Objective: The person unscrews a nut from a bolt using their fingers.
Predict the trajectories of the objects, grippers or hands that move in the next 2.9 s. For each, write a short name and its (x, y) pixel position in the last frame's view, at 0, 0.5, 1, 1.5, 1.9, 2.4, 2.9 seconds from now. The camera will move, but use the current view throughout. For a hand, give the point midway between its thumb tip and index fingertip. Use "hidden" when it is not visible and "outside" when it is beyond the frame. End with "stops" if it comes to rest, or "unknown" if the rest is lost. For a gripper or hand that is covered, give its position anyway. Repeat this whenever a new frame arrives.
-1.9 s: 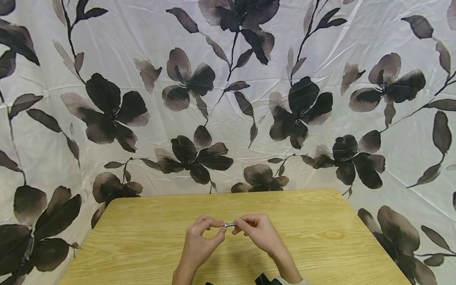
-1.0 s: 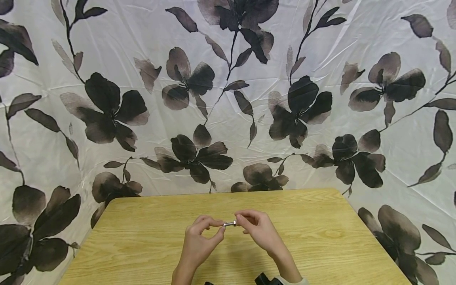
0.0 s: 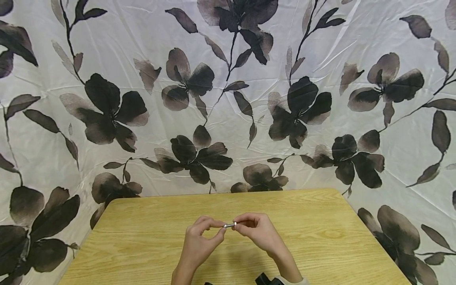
silver metal bolt: (229, 226) (227, 226) (225, 224) (226, 227) (225, 233) (226, 242) (225, 248)
small silver nut: (235, 225) (234, 224) (235, 222) (241, 224) (242, 229) (240, 239) (237, 247)
left hand: (219, 226) (218, 226) (215, 224) (217, 227) (216, 233) (217, 243) (216, 248)
right hand: (227, 222) (227, 223) (228, 221) (232, 222) (234, 228) (231, 238) (229, 246)

